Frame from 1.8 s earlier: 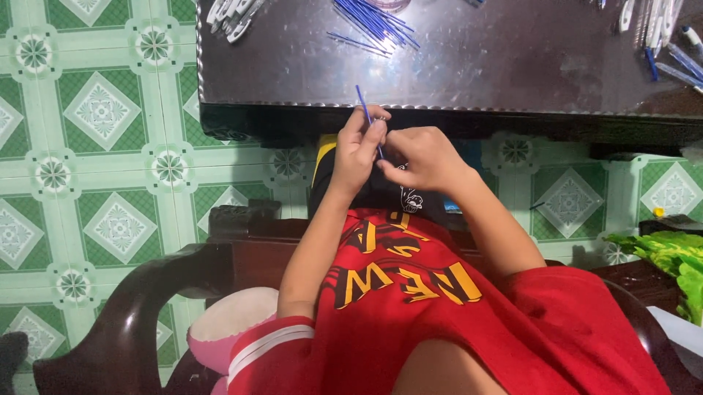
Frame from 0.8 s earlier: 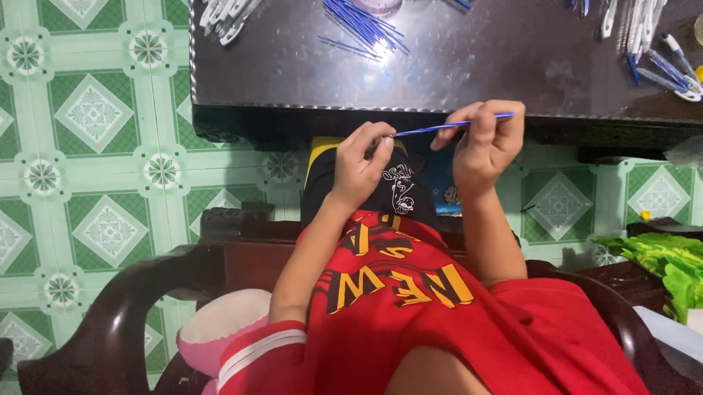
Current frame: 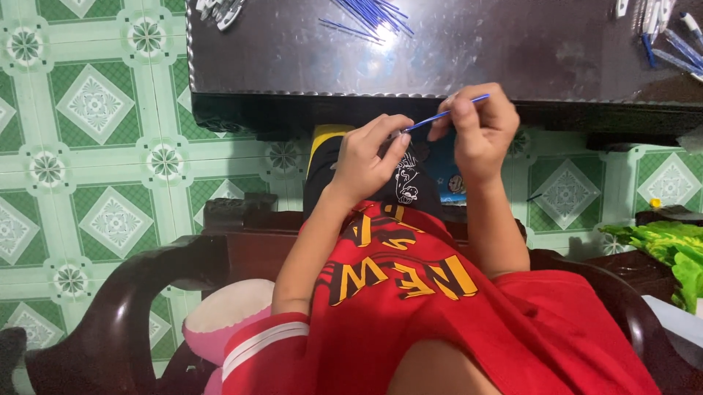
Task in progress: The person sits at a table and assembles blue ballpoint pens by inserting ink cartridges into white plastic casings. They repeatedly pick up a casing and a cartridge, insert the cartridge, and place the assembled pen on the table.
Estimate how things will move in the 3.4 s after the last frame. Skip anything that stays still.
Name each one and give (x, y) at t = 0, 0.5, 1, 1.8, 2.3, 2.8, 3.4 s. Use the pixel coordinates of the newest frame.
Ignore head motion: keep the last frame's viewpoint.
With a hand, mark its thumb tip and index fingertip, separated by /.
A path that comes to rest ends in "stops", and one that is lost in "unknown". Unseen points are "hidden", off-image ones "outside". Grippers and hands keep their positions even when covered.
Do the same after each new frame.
thin blue ink cartridge: (444, 114) (418, 119) (393, 105) (414, 101) (413, 113) (405, 124) hidden
white and clear pen casing: (397, 134) (395, 130) (370, 124) hidden hidden (392, 133) (408, 138)
blue plastic pen tube: hidden hidden hidden (450, 54) (456, 74) (441, 96) (428, 123)
left hand: (405, 135)/(412, 126) (400, 131)/(406, 126) (380, 116)/(384, 116) (397, 113)/(401, 112) (396, 126)/(400, 122) (398, 135)/(402, 127) (394, 158)/(419, 126)
right hand: (466, 99)/(457, 111) (410, 129)/(412, 101) outside (447, 62)/(464, 32) (447, 80)/(478, 52) (433, 100)/(466, 79) (436, 113)/(446, 124)

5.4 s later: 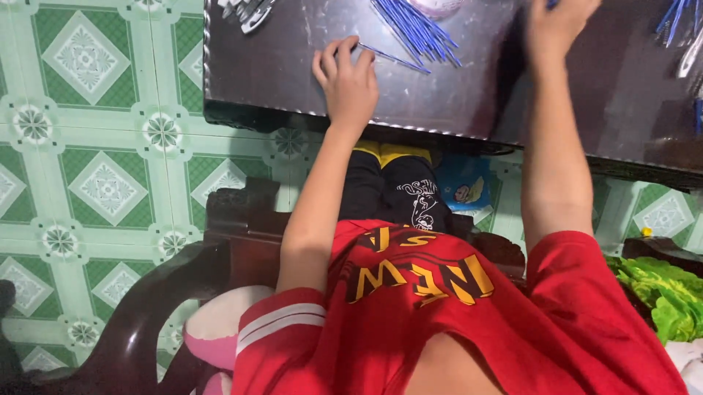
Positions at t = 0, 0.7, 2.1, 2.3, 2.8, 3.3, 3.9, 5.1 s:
thin blue ink cartridge: (392, 58) (401, 99) hidden (404, 54) (421, 78) (417, 120) (400, 147) (406, 170)
white and clear pen casing: hidden hidden (286, 55) (342, 132) (378, 149) (367, 167) (388, 171) (395, 186)
left hand: (365, 65)/(374, 59) (387, 101)/(377, 98) (284, 61)/(284, 53) (339, 97)/(346, 81) (383, 144)/(391, 120) (369, 161)/(375, 154) (384, 174)/(393, 172) (394, 188)/(400, 182)
right hand: (527, 1)/outside (415, 114)/(424, 90) (403, 2)/(402, 1) (369, 76)/(370, 73) (396, 114)/(396, 116) (415, 142)/(393, 106) (404, 159)/(396, 146) (412, 173)/(425, 174)

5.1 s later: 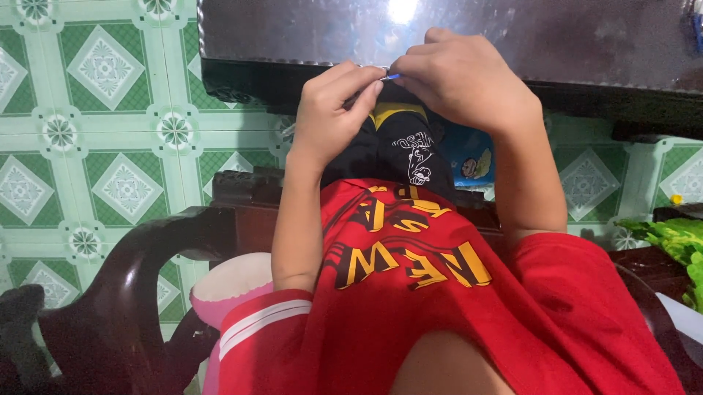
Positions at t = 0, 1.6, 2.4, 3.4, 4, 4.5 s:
thin blue ink cartridge: (392, 77) (389, 54) (445, 35) (413, 93) hidden hidden
white and clear pen casing: (379, 81) (370, 70) (361, 69) hidden hidden (378, 117)
blue plastic pen tube: hidden hidden (494, 19) (471, 61) (443, 61) hidden
left hand: (377, 82)/(384, 76) (384, 61)/(385, 61) (430, 40)/(443, 36) (405, 100)/(412, 105) (406, 89)/(421, 109) (395, 75)/(406, 72)
right hand: (398, 80)/(413, 81) outside (479, 27)/outside (448, 76)/(460, 60) (453, 47)/(448, 40) (404, 76)/(382, 59)

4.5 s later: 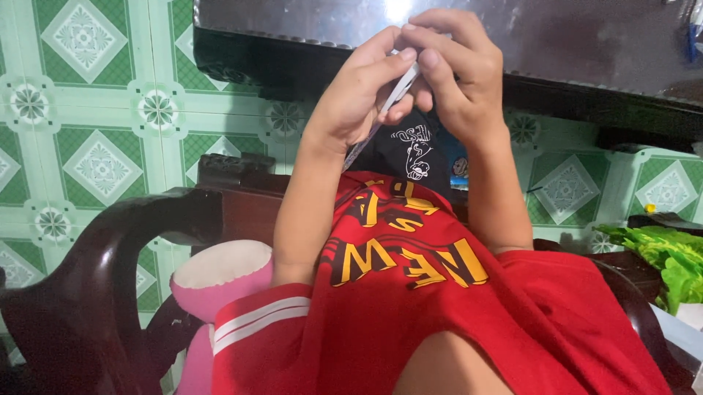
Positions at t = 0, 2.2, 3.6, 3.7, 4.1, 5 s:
white and clear pen casing: hidden hidden outside (329, 22) (424, 55) (333, 111)
thin blue ink cartridge: hidden hidden hidden outside (433, 29) (371, 83)
left hand: (416, 52)/(426, 51) outside outside outside (434, 28)/(439, 22) (329, 68)/(338, 69)
right hand: (428, 52)/(403, 33) outside outside outside (469, 61)/(468, 64) outside

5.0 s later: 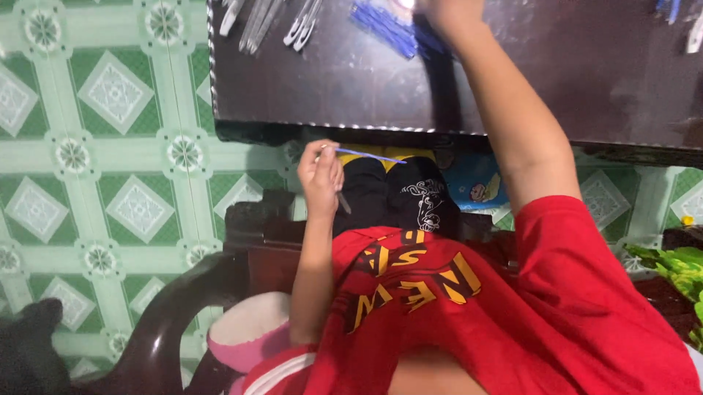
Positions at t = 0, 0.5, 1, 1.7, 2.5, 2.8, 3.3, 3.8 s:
white and clear pen casing: (335, 184) (364, 152) (385, 170) (391, 183) (397, 183) (406, 182) (414, 179) (428, 203)
thin blue ink cartridge: (369, 156) hidden hidden hidden (423, 212) (435, 185) (501, 207) (502, 175)
left hand: (329, 147)/(337, 145) (386, 144)/(384, 147) (400, 168)/(392, 168) (411, 180)/(402, 180) (425, 181)/(414, 187) (432, 178)/(428, 183) (434, 176)/(437, 171) (446, 206)/(442, 199)
right hand: (430, 16)/(428, 16) (413, 105)/(414, 109) (389, 176)/(389, 178) (402, 192)/(403, 199) (423, 198)/(420, 175) (432, 194)/(434, 162) (486, 204)/(467, 183) (480, 181)/(475, 170)

